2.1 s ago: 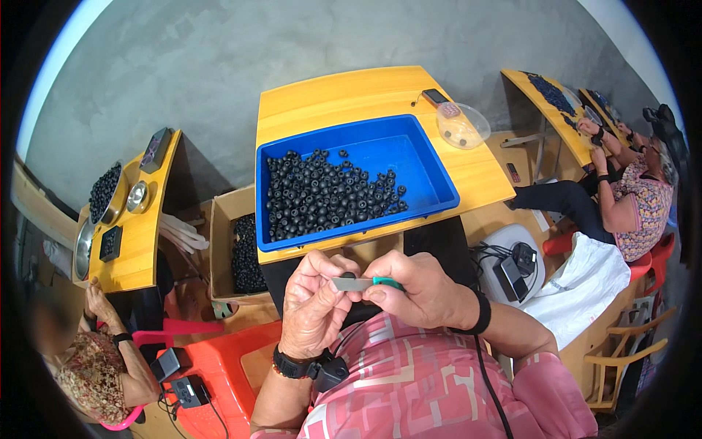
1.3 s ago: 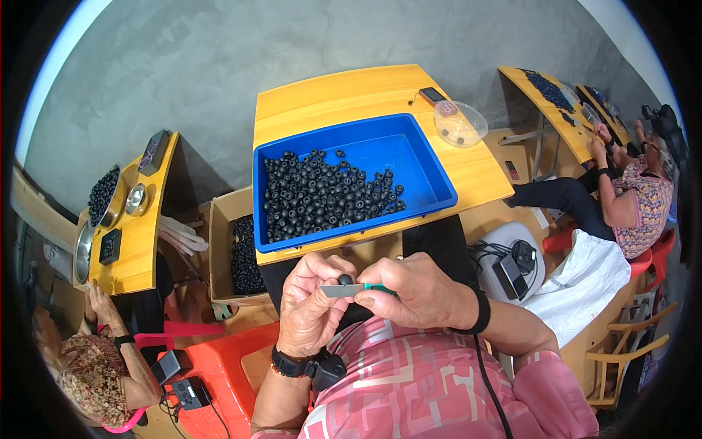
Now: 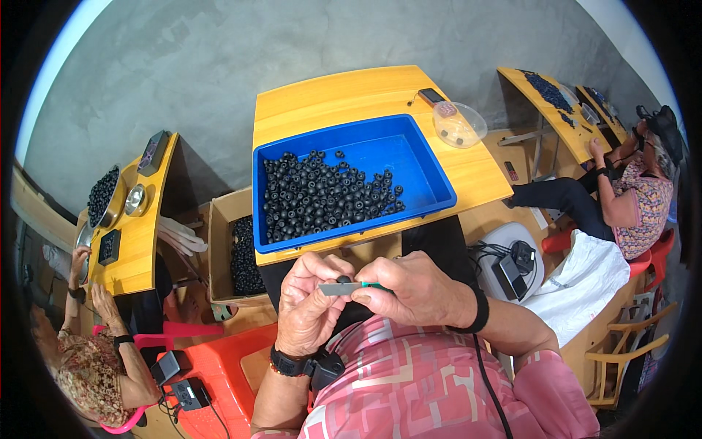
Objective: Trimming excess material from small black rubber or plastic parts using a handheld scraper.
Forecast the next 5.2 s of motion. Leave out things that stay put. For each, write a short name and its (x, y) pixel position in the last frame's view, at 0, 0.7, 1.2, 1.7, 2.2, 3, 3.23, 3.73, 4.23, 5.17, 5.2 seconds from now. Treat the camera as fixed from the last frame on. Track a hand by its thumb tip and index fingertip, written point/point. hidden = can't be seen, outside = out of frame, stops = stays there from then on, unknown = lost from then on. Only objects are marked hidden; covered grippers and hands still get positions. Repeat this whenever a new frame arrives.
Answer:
green-handled scraper knife: (360, 286) (367, 278) (363, 263) (359, 174) (404, 108) (325, 160) (351, 128) (341, 172) hidden hidden hidden
small black rubber part: (343, 280) (314, 263) (296, 252) hidden hidden hidden hidden hidden hidden hidden hidden
left hand: (331, 290)/(329, 276) (328, 282)/(328, 271) (287, 259)/(288, 253) (204, 251)/(199, 250) (333, 263)/(325, 237) (419, 286)/(408, 261) (442, 305)/(429, 268) (455, 268)/(466, 222) (445, 226)/(443, 194) (423, 260)/(418, 234) (419, 262)/(417, 235)
right hand: (361, 298)/(363, 282) (359, 288)/(351, 260) (353, 273)/(362, 266) (340, 190)/(341, 192) (383, 122)/(375, 134) (316, 167)/(329, 167) (326, 147)/(332, 158) (351, 190)/(351, 184) (329, 259)/(330, 256) (339, 296)/(343, 307) (341, 298)/(343, 309)

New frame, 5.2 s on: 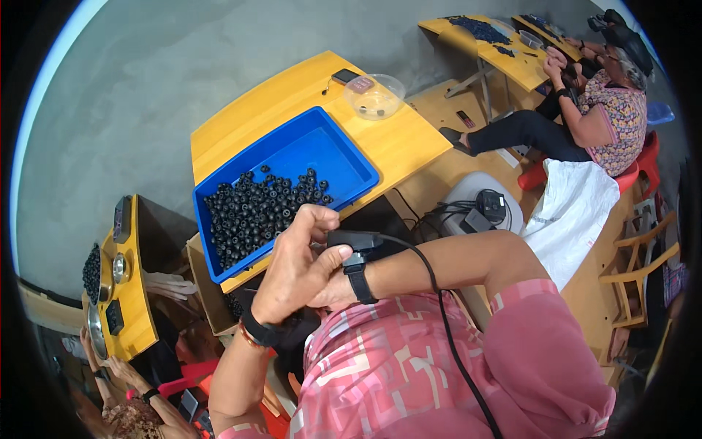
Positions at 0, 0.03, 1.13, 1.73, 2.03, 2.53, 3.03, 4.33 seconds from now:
green-handled scraper knife: hidden hidden (281, 302) (285, 301) (287, 296) (290, 292) (291, 289) (295, 288)
left hand: (347, 252)/(334, 228) (346, 254)/(333, 230) (359, 303)/(361, 291) (366, 305)/(369, 298) (366, 307)/(365, 302) (364, 303)/(363, 291) (368, 308)/(371, 295) (363, 305)/(369, 298)
right hand: (293, 303)/(300, 311) (297, 303)/(303, 313) (306, 306)/(307, 310) (306, 302)/(304, 303) (305, 300)/(301, 301) (305, 297)/(299, 296) (303, 297)/(296, 294) (307, 298)/(295, 289)

